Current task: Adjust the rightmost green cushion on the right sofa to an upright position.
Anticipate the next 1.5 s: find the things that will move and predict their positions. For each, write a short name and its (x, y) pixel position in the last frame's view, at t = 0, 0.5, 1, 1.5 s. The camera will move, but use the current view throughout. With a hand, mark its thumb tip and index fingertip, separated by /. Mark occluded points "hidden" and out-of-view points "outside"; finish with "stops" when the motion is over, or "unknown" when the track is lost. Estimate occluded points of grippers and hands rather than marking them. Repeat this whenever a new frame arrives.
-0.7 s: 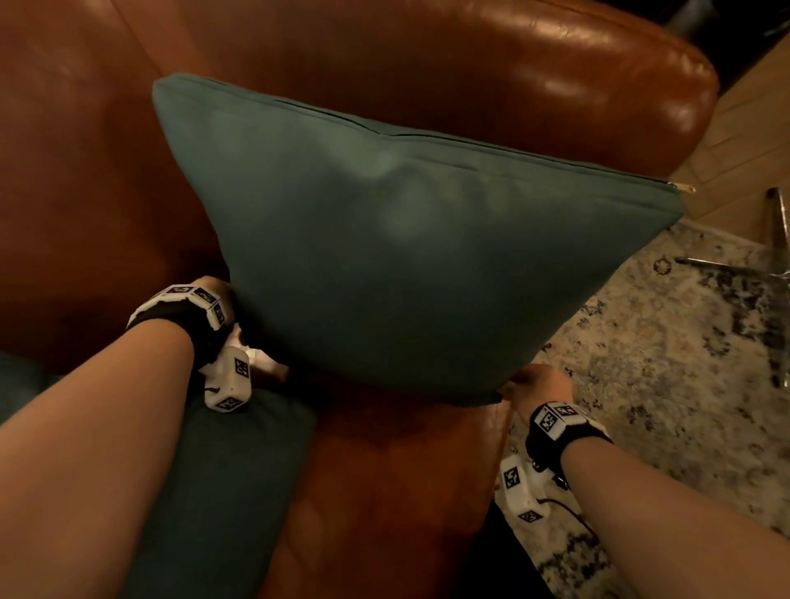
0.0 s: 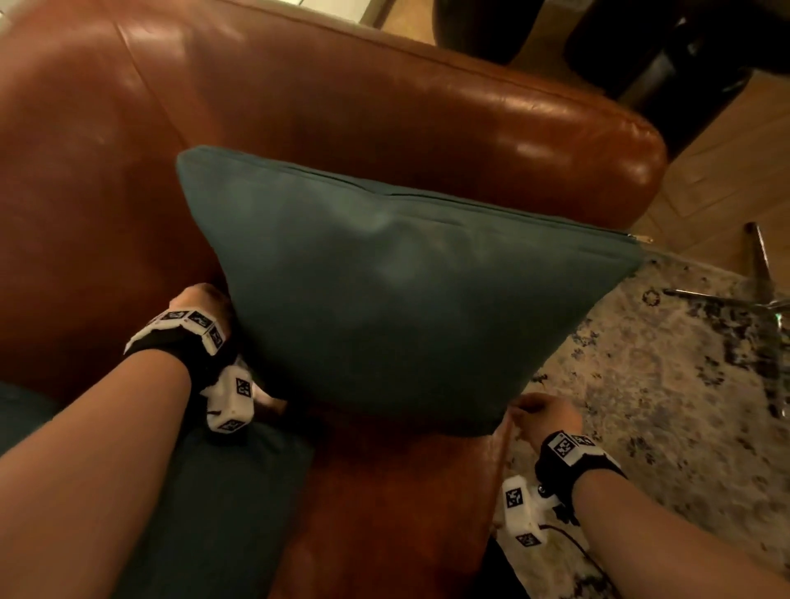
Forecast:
left hand: (228, 309)/(228, 314) (463, 238)/(469, 183) (260, 178)/(257, 158) (213, 156)/(215, 142)
right hand: (515, 404)/(512, 398) (485, 217)/(477, 183) (569, 240)/(564, 247) (568, 241)/(555, 227)

